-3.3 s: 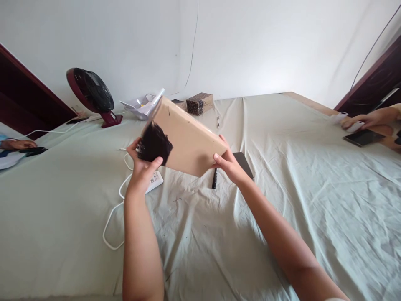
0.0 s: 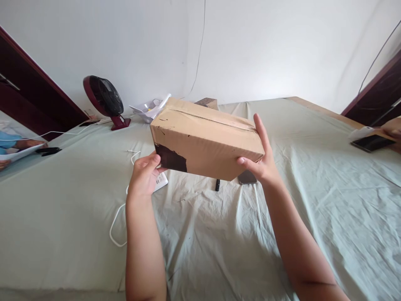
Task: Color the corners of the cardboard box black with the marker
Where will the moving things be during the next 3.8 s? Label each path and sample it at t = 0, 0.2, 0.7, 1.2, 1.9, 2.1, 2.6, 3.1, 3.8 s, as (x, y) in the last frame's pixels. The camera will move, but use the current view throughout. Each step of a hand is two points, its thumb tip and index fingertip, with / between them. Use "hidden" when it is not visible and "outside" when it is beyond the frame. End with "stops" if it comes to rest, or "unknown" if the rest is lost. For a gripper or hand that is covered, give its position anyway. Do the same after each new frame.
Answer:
cardboard box with a black corner: (207, 140) (213, 142) (202, 153) (200, 146) (203, 156) (205, 156) (211, 153) (213, 154) (207, 156)
left hand: (158, 153)/(161, 159) (143, 148)/(164, 152) (171, 182)/(164, 143) (162, 157)/(167, 146) (179, 187)/(168, 144) (182, 184)/(174, 148) (178, 167)/(183, 163) (158, 161)/(169, 149) (157, 188)/(157, 136)
right hand: (239, 157)/(255, 111) (241, 166)/(256, 112) (258, 128)/(241, 121) (242, 151)/(234, 126) (246, 144)/(226, 149) (235, 154)/(230, 135) (252, 134)/(240, 130) (246, 146)/(244, 121) (243, 142)/(228, 143)

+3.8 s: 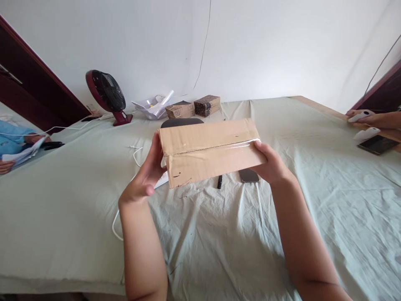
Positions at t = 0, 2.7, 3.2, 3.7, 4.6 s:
cardboard box with a black corner: (212, 153) (194, 161) (181, 151) (197, 175) (189, 175)
left hand: (162, 183)/(162, 131) (174, 179)/(163, 136) unknown
right hand: (249, 140)/(233, 140) (223, 187)/(221, 136) (194, 183)/(206, 141) (212, 165)/(203, 165) (226, 168)/(224, 170)

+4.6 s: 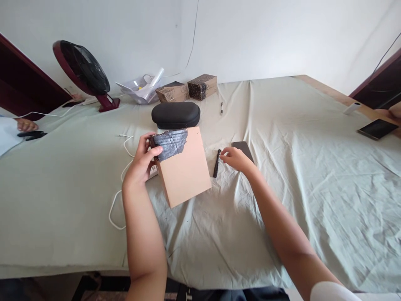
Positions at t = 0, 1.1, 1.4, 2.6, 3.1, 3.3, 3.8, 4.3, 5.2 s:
cardboard box with a black corner: (182, 166) (183, 166) (182, 166) (186, 167) (192, 169) (194, 170) (195, 173) (192, 174) (195, 172)
black marker: (217, 164) (214, 164) (215, 162) (221, 151) (235, 169) (233, 179) (245, 186) (247, 152) (224, 201)
left hand: (163, 148)/(156, 136) (164, 153)/(157, 135) (164, 153)/(157, 136) (176, 155)/(169, 137) (198, 166)/(183, 134) (200, 170)/(179, 130) (209, 186)/(194, 132) (192, 190)/(179, 131) (182, 165)/(166, 132)
right hand: (222, 157)/(221, 159) (215, 165)/(211, 166) (209, 165)/(206, 167) (225, 140)/(224, 138) (215, 156)/(212, 154) (211, 168)/(212, 169) (210, 168)/(207, 177) (220, 154)/(220, 161) (198, 183)/(195, 188)

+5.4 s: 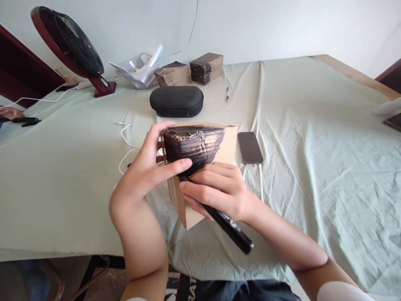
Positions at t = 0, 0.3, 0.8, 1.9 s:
cardboard box with a black corner: (197, 170) (186, 165) (177, 162) (173, 173)
black marker: (221, 217) (279, 192) (233, 156) (230, 167)
left hand: (191, 160)/(177, 126) (178, 152)/(162, 123) (156, 140)/(148, 129) (150, 155)/(150, 131)
right hand: (185, 196)/(182, 197) (239, 180)/(230, 174) (230, 167)/(227, 151) (206, 156)/(205, 157)

